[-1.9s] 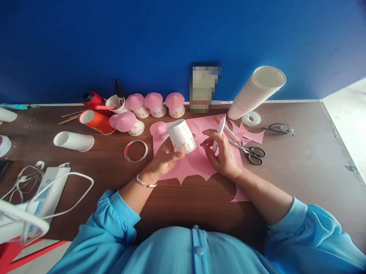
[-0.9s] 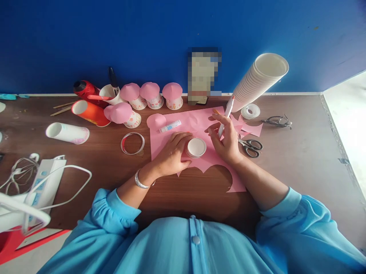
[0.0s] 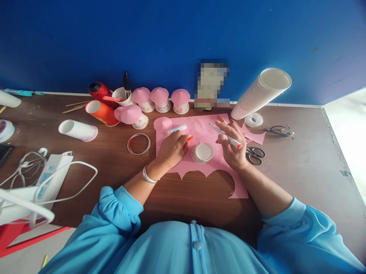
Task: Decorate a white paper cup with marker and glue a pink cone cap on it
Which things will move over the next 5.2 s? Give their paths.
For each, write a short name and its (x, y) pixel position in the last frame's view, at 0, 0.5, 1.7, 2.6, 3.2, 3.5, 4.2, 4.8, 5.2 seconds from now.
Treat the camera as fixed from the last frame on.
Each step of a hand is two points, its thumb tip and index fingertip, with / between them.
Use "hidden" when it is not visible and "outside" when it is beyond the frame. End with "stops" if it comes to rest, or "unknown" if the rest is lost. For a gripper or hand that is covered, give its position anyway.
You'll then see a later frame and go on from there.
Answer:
white paper cup with drawings: (202, 153) (202, 153) (202, 153) (202, 153) (202, 153) (202, 153) (196, 148) (201, 141) (193, 137)
white marker with red end: (226, 136) (216, 134) (204, 130) (200, 125) (203, 123) stops
red marker cap: (189, 140) (189, 136) (189, 134) (189, 132) (189, 134) (189, 135) (189, 135) hidden hidden
white marker with orange end: (236, 131) (236, 131) (236, 131) (234, 121) hidden outside (221, 147) (234, 136) (271, 136)
orange marker cap: (220, 118) (220, 118) (220, 118) (225, 113) (206, 180) hidden hidden hidden hidden
left hand: (187, 142)/(190, 138) (191, 138)/(190, 137) (189, 135)/(191, 133) (184, 135)/(185, 134) (208, 167)/(207, 159) (166, 146)/(165, 150) (183, 147)/(191, 140) (210, 163)/(205, 134) (200, 155)/(196, 129)
right hand: (219, 134)/(213, 125) (214, 130)/(215, 135) (204, 135)/(205, 131) (234, 124)/(229, 121) (249, 183)/(230, 167) (363, 164)/(318, 160) (198, 157)/(204, 139) (201, 152)/(212, 129) (327, 139)/(273, 141)

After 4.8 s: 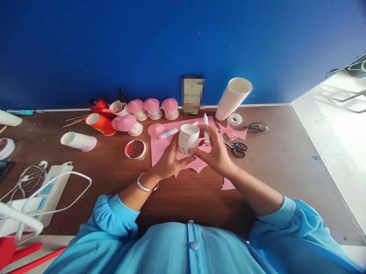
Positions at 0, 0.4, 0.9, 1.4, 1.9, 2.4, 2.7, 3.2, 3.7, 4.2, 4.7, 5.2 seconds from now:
white marker with orange end: (206, 130) (229, 126) (221, 160) (212, 159) (211, 163) (210, 164) (209, 164) (209, 163) (209, 161) (208, 161) (206, 164) (205, 163)
left hand: (197, 158)/(191, 134) (187, 151)/(184, 131) (188, 154)/(183, 132) (192, 156)/(186, 140) (192, 156)/(187, 140) (192, 155)/(184, 137) (192, 155)/(184, 138) (192, 154)/(184, 138) (192, 156)/(185, 139) (195, 156)/(181, 136) stops
right hand: (189, 149)/(196, 129) (260, 124)/(232, 131) (206, 157)/(209, 159) (197, 157)/(199, 156) (198, 159)/(197, 159) (196, 160)/(195, 159) (196, 159)/(195, 159) (195, 159)/(194, 158) (195, 157)/(195, 157) (195, 158)/(194, 156) (193, 160)/(192, 159) (193, 160)/(192, 159)

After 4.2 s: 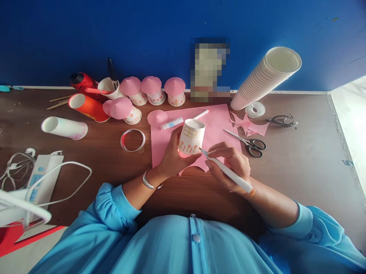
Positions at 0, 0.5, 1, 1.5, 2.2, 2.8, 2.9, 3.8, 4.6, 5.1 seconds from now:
white paper cup with drawings: (192, 137) (191, 137) (192, 136) (190, 136) (189, 134) (182, 130) (182, 130) (192, 137) stops
white marker with orange end: (227, 171) (224, 174) (223, 173) (224, 173) (227, 172) (228, 164) (230, 155) (227, 172) stops
left hand: (204, 155)/(188, 129) (201, 154)/(187, 127) (200, 154)/(187, 128) (200, 153)/(187, 128) (199, 151)/(190, 130) (191, 148)/(184, 125) (192, 147)/(184, 126) (202, 158)/(193, 133) stops
right hand: (206, 160)/(206, 160) (204, 162)/(204, 163) (203, 162)/(203, 163) (203, 162)/(203, 163) (206, 160)/(207, 161) (207, 155)/(211, 154) (209, 149)/(213, 149) (204, 161)/(205, 160) stops

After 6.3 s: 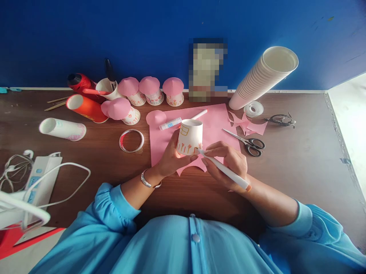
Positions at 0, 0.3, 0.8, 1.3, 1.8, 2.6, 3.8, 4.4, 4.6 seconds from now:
left hand: (200, 158)/(191, 135) (200, 158)/(191, 135) (200, 158)/(191, 133) (201, 158)/(190, 132) (201, 159)/(191, 132) (201, 159)/(190, 132) (201, 158)/(191, 132) (192, 151)/(197, 132) (192, 151)/(197, 136)
right hand: (203, 157)/(203, 159) (203, 157)/(204, 159) (202, 160)/(204, 161) (202, 159)/(204, 161) (202, 159)/(203, 161) (204, 159)/(205, 161) (204, 159)/(205, 161) (208, 160)/(211, 159) (206, 165)/(209, 163)

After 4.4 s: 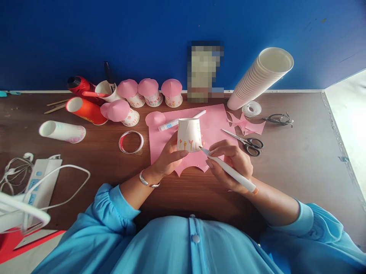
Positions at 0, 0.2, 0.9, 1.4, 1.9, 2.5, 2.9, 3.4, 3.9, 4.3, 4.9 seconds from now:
left hand: (191, 151)/(195, 133) (191, 151)/(196, 136) (195, 156)/(197, 142) (198, 158)/(192, 134) (195, 156)/(197, 137) stops
right hand: (207, 160)/(210, 159) (205, 166)/(208, 163) (204, 166)/(206, 164) (205, 163)/(205, 166) (205, 160)/(206, 162) stops

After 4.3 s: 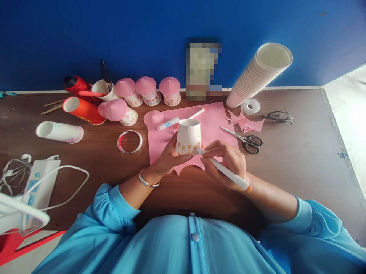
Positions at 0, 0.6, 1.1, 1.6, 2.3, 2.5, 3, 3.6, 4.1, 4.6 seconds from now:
white marker with orange end: (224, 170) (226, 171) (226, 171) (225, 169) (226, 171) (227, 170) (225, 160) (216, 164) (216, 167) (229, 175)
left hand: (195, 156)/(196, 137) (195, 156)/(194, 137) (194, 156)/(194, 137) (195, 157)/(194, 137) (195, 156)/(194, 137) (193, 155)/(196, 137) (187, 148)/(192, 131) (194, 155)/(198, 140) (191, 159)/(195, 138) (191, 154)/(196, 137)
right hand: (202, 156)/(204, 160) (204, 157)/(205, 161) (204, 157)/(204, 161) (203, 155)/(204, 159) (203, 157)/(205, 160) (206, 157)/(206, 160) (206, 148)/(208, 145) (201, 155)/(199, 152) (202, 157)/(199, 157) (208, 166)/(206, 157)

